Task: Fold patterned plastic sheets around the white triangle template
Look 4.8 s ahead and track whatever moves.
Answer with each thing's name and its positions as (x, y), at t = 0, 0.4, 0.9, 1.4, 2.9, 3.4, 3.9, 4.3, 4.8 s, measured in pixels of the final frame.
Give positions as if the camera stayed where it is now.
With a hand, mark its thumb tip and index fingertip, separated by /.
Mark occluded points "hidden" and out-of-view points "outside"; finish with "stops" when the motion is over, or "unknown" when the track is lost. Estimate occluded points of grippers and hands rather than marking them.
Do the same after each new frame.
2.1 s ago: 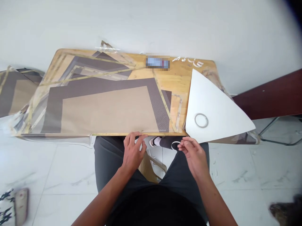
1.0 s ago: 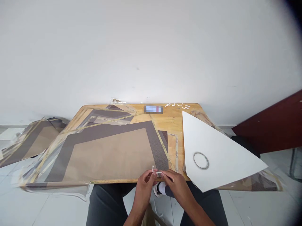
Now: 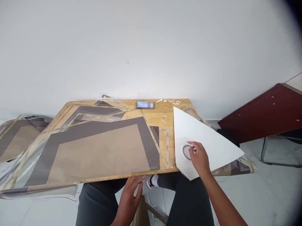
white triangle template: (201, 139) (201, 139) (205, 141) (162, 132) (107, 146) (125, 147) (135, 144) (137, 141) (137, 140)
brown and beige patterned plastic sheet: (97, 153) (97, 153) (97, 153) (97, 153) (108, 155) (129, 156) (137, 152) (139, 151) (139, 151)
thin tape roll: (189, 152) (192, 152) (196, 156) (204, 158) (194, 162) (194, 162) hidden hidden hidden
left hand: (142, 185)/(146, 178) (175, 162)/(177, 156) (180, 150)/(180, 150) (137, 159)/(135, 157) (99, 185)/(104, 173) (120, 186)/(123, 175) (131, 181)/(134, 169) (135, 178)/(138, 167) (133, 177)/(135, 165)
right hand: (191, 148)/(187, 143) (194, 162)/(191, 158) (196, 168)/(193, 160) (204, 169)/(202, 164) (169, 168)/(168, 175) (192, 176)/(190, 181) (177, 175)/(180, 175) (145, 170)/(145, 164) (146, 174)/(144, 164)

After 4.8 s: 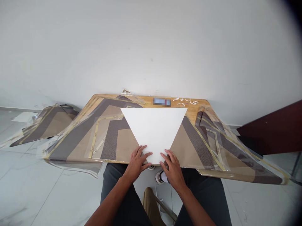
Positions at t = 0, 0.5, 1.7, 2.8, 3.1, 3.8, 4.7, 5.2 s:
left hand: (149, 164)/(152, 154) (150, 164)/(152, 154) (152, 165)/(153, 164) (151, 156)/(151, 158) (152, 155)/(151, 156) (152, 152)/(152, 153) (151, 163)/(151, 163) (152, 161)/(152, 161)
right hand: (162, 162)/(160, 154) (164, 164)/(161, 158) (164, 166)/(162, 165) (164, 158)/(164, 159) (164, 156)/(163, 157) (165, 153)/(164, 155) (165, 163)/(161, 163) (160, 161)/(159, 161)

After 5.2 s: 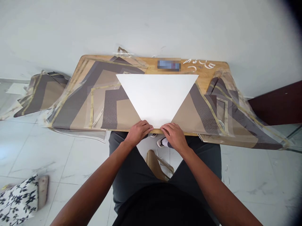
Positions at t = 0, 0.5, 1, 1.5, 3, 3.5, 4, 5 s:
left hand: (153, 129)/(153, 129) (154, 125)/(153, 126) (154, 123)/(152, 124) (154, 126)/(153, 127) (151, 134)/(151, 131) (151, 135)/(152, 124) stops
right hand: (162, 130)/(160, 129) (162, 125)/(161, 127) (163, 124)/(161, 125) (163, 126)/(161, 127) (161, 130)/(159, 120) (161, 130)/(159, 121) (161, 130)/(158, 121) (159, 133)/(158, 121)

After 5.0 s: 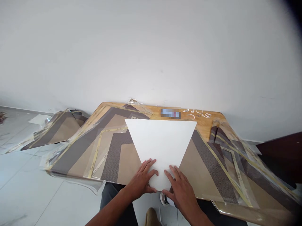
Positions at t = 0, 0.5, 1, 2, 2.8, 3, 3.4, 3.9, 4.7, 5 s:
left hand: (157, 196)/(158, 175) (157, 194)/(159, 175) (152, 179)/(156, 162) (152, 176)/(154, 154) (152, 173)/(153, 153) (150, 171)/(152, 153) (151, 171)/(153, 153) (153, 173)/(155, 154) (132, 186)/(132, 187) (118, 178)/(119, 183)
right hand: (167, 189)/(165, 172) (168, 189)/(166, 172) (168, 189)/(167, 172) (156, 175)/(155, 151) (153, 177)/(152, 150) (152, 178)/(152, 149) (152, 177)/(152, 149) stops

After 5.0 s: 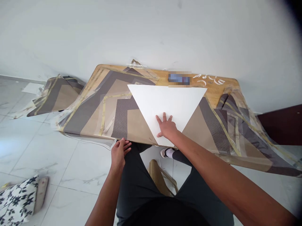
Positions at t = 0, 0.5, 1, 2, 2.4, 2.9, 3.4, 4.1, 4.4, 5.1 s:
white triangle template: (167, 110) (171, 107) (170, 108) (176, 108) stops
left hand: (125, 136)/(126, 140) (162, 110)/(163, 111) (162, 114)/(166, 115) (167, 122)/(170, 115) (168, 124)/(170, 115) (168, 124)/(169, 115) (167, 123)/(170, 115) (163, 127)/(169, 120) (153, 128)/(157, 122) (159, 137)/(161, 124)
right hand: (157, 136)/(157, 115) (159, 135)/(157, 118) (160, 134)/(162, 119) (174, 126)/(175, 117) (174, 126)/(176, 117) (164, 136)/(172, 124) (162, 142)/(167, 128) (162, 142)/(170, 126) unknown

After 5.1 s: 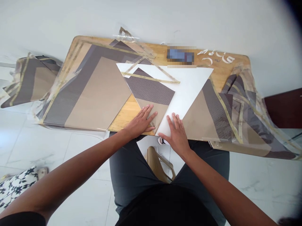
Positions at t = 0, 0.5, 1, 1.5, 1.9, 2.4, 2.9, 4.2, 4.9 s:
left hand: (155, 127)/(158, 113) (154, 131)/(157, 113) (153, 132)/(156, 113) (136, 95)/(136, 87) (142, 109)/(139, 90) (152, 127)/(154, 112) (154, 131)/(155, 114) (155, 134)/(159, 114) (155, 135)/(159, 115)
right hand: (159, 133)/(168, 116) (164, 122)/(169, 110) (163, 112)/(166, 100) (163, 112)/(166, 100) (163, 112)/(166, 99) (164, 112)/(167, 99) (164, 112)/(167, 99) (210, 140)/(203, 140) (183, 110)/(182, 115)

